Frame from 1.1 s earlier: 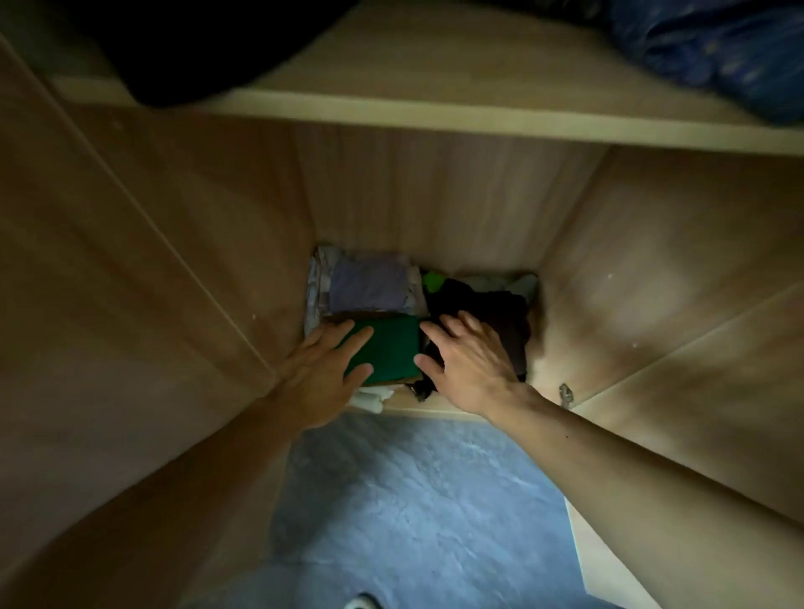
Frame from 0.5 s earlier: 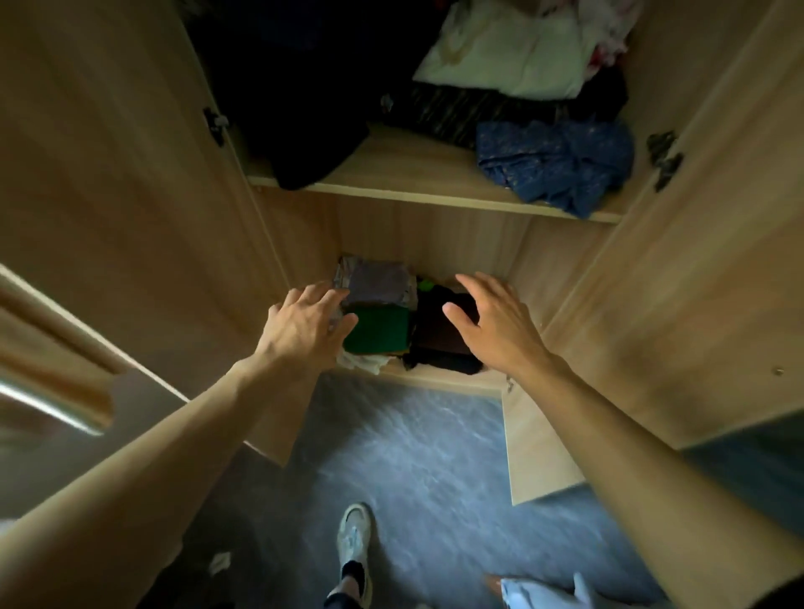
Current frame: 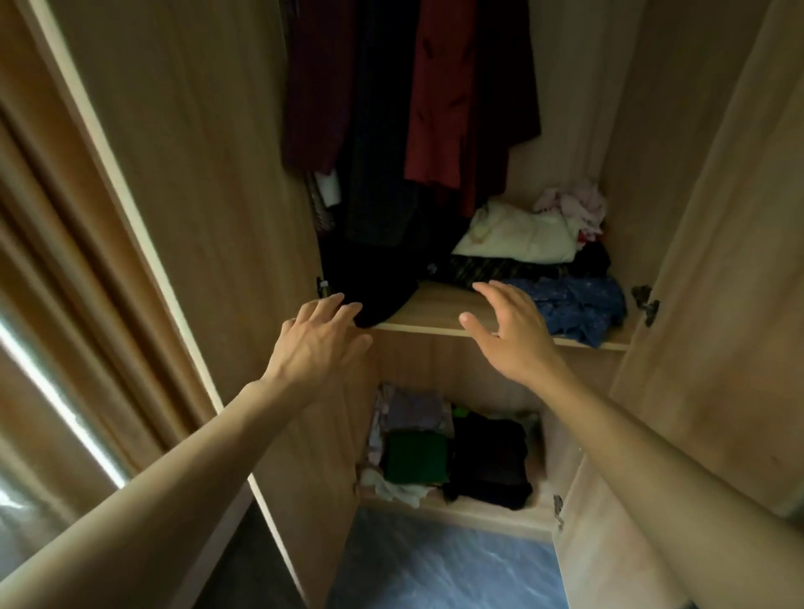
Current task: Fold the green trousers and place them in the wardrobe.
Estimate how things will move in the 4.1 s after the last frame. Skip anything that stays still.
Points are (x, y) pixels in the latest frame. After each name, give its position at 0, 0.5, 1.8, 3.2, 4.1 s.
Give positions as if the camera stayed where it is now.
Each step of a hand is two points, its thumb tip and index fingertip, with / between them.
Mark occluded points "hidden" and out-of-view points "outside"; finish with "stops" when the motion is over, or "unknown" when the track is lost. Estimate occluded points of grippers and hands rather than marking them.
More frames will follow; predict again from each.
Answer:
light wooden wardrobe door: (214, 251) (214, 251) (242, 82) (379, 97) (395, 92)
left hand: (370, 334)/(360, 301) (201, 247)/(185, 205) (271, 200)/(281, 143) (445, 196)/(458, 135) (472, 210)/(475, 138)
right hand: (464, 312)/(477, 282) (332, 250)/(358, 208) (266, 241)/(287, 179) (451, 196)/(473, 155) (474, 194)/(487, 165)

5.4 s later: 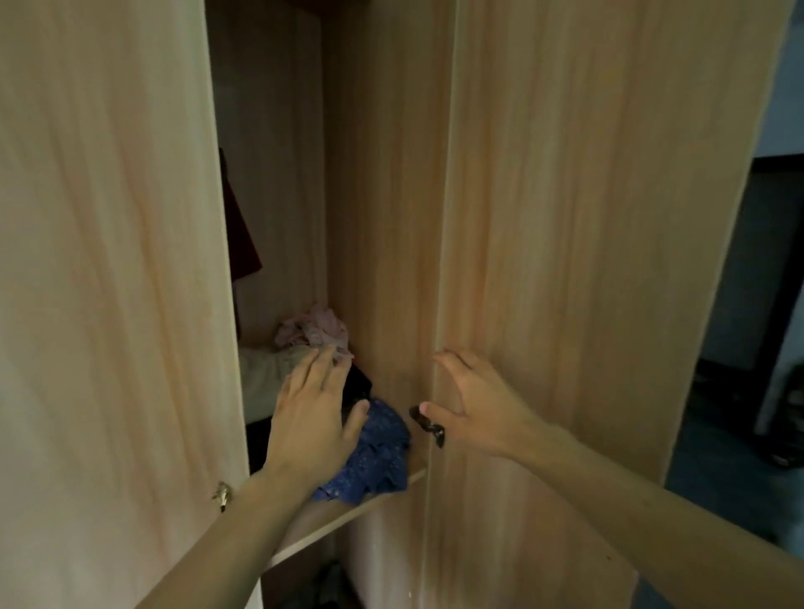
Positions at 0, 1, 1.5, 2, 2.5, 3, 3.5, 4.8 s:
light wooden wardrobe door: (584, 301) (665, 289) (610, 267) (582, 278) (505, 267) (457, 289) (425, 276) (363, 235)
left hand: (365, 397)/(344, 358) (669, 440)/(621, 383) (607, 430)/(568, 378) (586, 443)/(562, 386) (496, 467)/(477, 383) (397, 448)/(369, 383) (317, 431)/(282, 390) (248, 372)/(240, 302)
right hand: (419, 402)/(431, 349) (758, 385)/(791, 298) (691, 346)/(688, 321) (625, 366)/(610, 306) (507, 370)/(522, 288) (396, 373)/(423, 284) (330, 379)/(371, 278) (276, 373)/(286, 281)

